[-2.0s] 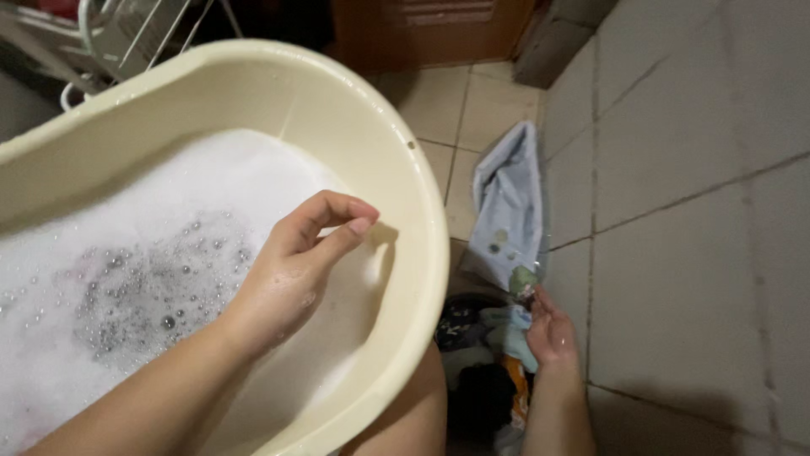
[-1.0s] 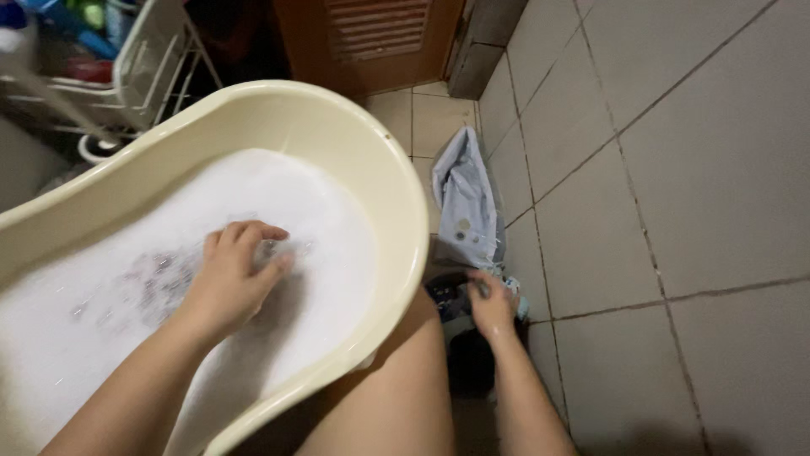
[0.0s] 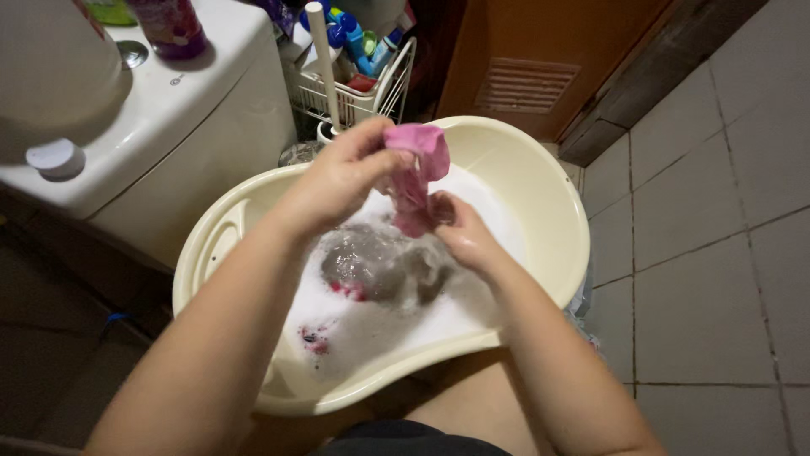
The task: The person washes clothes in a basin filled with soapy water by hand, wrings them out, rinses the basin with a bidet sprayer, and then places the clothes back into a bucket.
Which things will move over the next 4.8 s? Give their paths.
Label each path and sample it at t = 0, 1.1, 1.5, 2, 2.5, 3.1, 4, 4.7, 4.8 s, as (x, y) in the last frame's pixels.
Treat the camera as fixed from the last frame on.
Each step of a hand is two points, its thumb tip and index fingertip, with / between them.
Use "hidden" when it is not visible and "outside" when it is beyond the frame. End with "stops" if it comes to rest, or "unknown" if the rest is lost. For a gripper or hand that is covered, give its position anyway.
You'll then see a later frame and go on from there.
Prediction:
small pink garment: (415, 171) (434, 206) (419, 205) (415, 211) (412, 199) (640, 281) (575, 375) hidden hidden
red garment: (347, 291) (347, 291) (347, 291) (347, 291) (347, 291) (347, 291) (347, 291) (399, 256) (404, 235)
left hand: (405, 164)/(407, 158) (431, 219)/(419, 213) (420, 225)/(426, 196) (413, 203)/(424, 183) (432, 179)/(433, 212) (472, 248)/(466, 205) (324, 310)/(329, 304) (421, 191)/(425, 174) (396, 142)/(413, 107)
right hand: (425, 229)/(416, 206) (439, 182)/(422, 176) (435, 165)/(417, 204) (428, 169)/(408, 189) (455, 177)/(438, 176) (620, 279)/(635, 254) (593, 326)/(596, 319) (418, 251)/(419, 221) (434, 222)/(429, 219)

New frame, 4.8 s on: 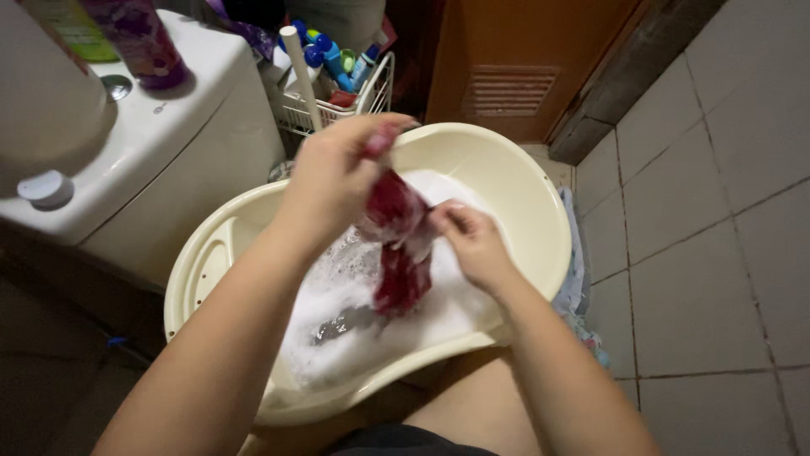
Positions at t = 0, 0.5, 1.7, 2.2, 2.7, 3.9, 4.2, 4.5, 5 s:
red garment: (399, 234) (432, 229) (417, 212) (414, 196) (449, 210) (491, 193) (554, 205) (645, 293) (581, 374)
left hand: (389, 146)/(405, 113) (375, 203)/(363, 212) (368, 207)/(367, 172) (400, 200)/(407, 181) (463, 256)/(476, 161) (400, 256)/(390, 241) (453, 294)/(448, 283) (364, 305)/(372, 298) (379, 294)/(377, 277)
right hand: (433, 225)/(428, 223) (469, 214)/(484, 184) (446, 196)/(436, 180) (433, 226)/(457, 158) (419, 233)/(410, 199) (467, 224)/(504, 183) (528, 230)/(569, 183) (618, 307)/(664, 290) (540, 385)/(565, 365)

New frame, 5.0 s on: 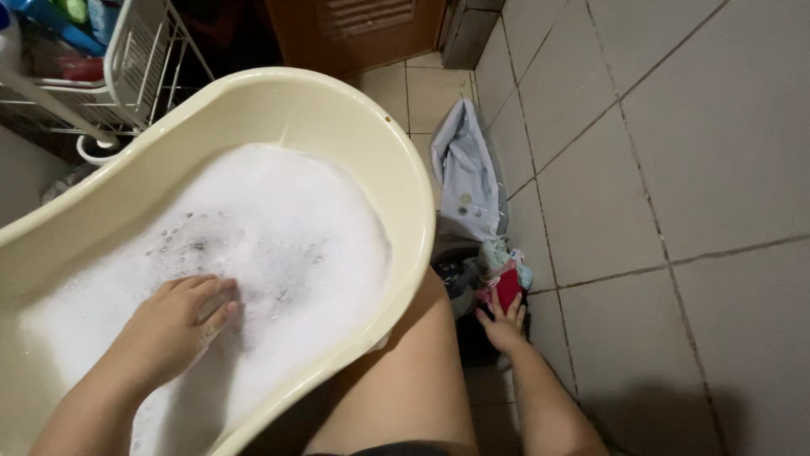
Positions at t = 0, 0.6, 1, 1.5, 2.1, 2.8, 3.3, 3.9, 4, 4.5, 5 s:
cream plastic basin: (202, 266) (202, 266) (222, 309) (229, 259) (219, 234) (284, 191) (270, 169) (245, 171) (246, 165) (235, 163) (236, 132)
left hand: (237, 307)/(236, 283) (202, 297)/(207, 249) (61, 352)/(22, 300) (41, 292)/(18, 264) (8, 309)/(12, 278) (67, 308)/(57, 281) (65, 298)/(62, 284) (33, 340)/(50, 324) (32, 340)/(50, 326) (25, 345)/(51, 331) (34, 344)/(66, 335)
right hand: (473, 309)/(493, 281) (443, 152)/(433, 149) (413, 149)/(400, 153) (424, 119)/(435, 119) (374, 54)/(354, 24) (257, 113)/(219, 31) (132, 412)/(147, 373) (127, 404)/(136, 391) (126, 399)/(133, 390) (136, 411)/(144, 398) (138, 426)/(144, 411)

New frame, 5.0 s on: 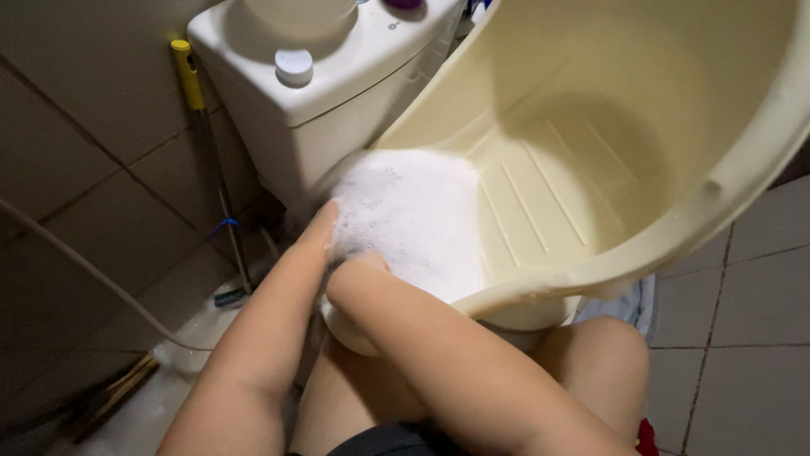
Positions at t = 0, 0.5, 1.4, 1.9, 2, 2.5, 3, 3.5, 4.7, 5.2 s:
cream plastic basin: (557, 171) (547, 168) (500, 157) (506, 154) (505, 154) (503, 152) (494, 138) (504, 141) (549, 239) (549, 239)
left hand: (344, 205)/(349, 212) (350, 212)/(358, 224) (343, 234)/(343, 220) (354, 250)/(348, 225) (352, 248)/(346, 226) (352, 251)/(342, 229) (355, 270)/(344, 231) (346, 243)/(350, 242) (442, 200)/(454, 194) (433, 230)/(432, 218)
right hand: (346, 298)/(349, 292) (333, 292)/(335, 284) (346, 296)/(348, 286) (349, 296)/(351, 285) (350, 297)/(352, 286) (346, 295)/(347, 283) (341, 294)/(342, 280) (330, 294)/(330, 279) (505, 235)/(511, 223) (585, 213)/(590, 200)

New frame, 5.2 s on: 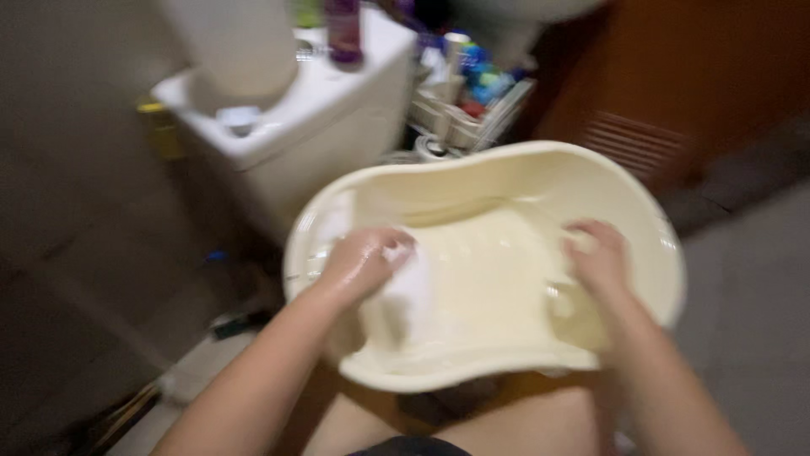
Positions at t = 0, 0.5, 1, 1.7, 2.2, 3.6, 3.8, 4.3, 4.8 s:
white bidet sprayer: hidden outside (383, 225) (467, 269) (512, 253) (545, 310) (530, 317) (551, 297) (551, 263)
left hand: (402, 255)/(405, 244) outside (421, 225)/(420, 203) (521, 281)/(515, 284) (555, 258)/(550, 256) (526, 241)/(517, 250) (525, 227)/(522, 237) (537, 268)/(544, 263) (569, 266)/(518, 272)
right hand: (565, 243)/(570, 230) (418, 263)/(417, 256) (427, 259)/(427, 255) (467, 270)/(466, 267) (535, 233)/(519, 228) (588, 285)/(555, 271) (574, 288)/(538, 271) (591, 275)/(567, 272) (648, 278)/(688, 266)

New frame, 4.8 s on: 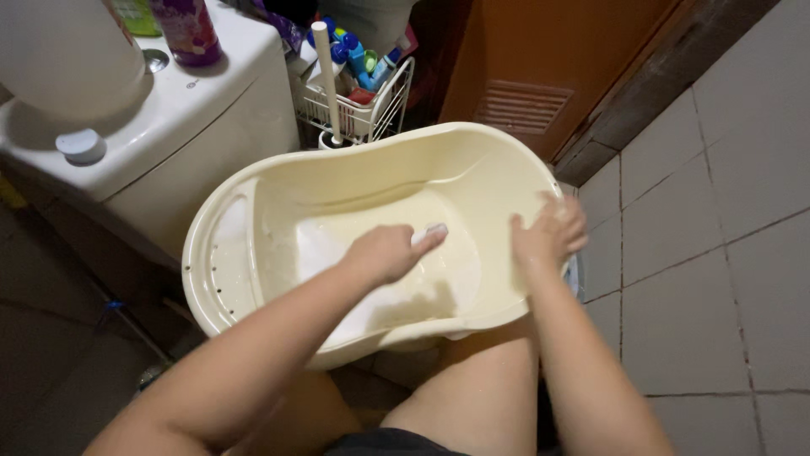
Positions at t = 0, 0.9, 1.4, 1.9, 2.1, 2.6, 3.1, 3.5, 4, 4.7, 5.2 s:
cream plastic basin: (377, 243) (384, 242) (391, 237) (275, 305) (232, 331) outside outside outside outside outside outside
white bidet sprayer: (424, 237) (496, 186) (460, 244) (306, 245) (309, 233) (253, 230) (156, 261) (226, 388) (265, 268) (246, 260) (239, 239)
left hand: (437, 234)/(403, 255) (506, 173)/(478, 220) (464, 238)/(427, 277) (306, 237)/(295, 284) (305, 222)/(297, 277) (244, 215)/(251, 276) (146, 242)/(161, 312) (230, 382)/(190, 425) (255, 271)/(269, 308) (243, 251)/(242, 302) (226, 230)/(234, 284)
right hand: (516, 224)/(542, 203) (547, 230)/(563, 222) (546, 190)/(556, 151) (491, 137)/(490, 70) (450, 119)/(452, 31) (439, 79)/outside unknown

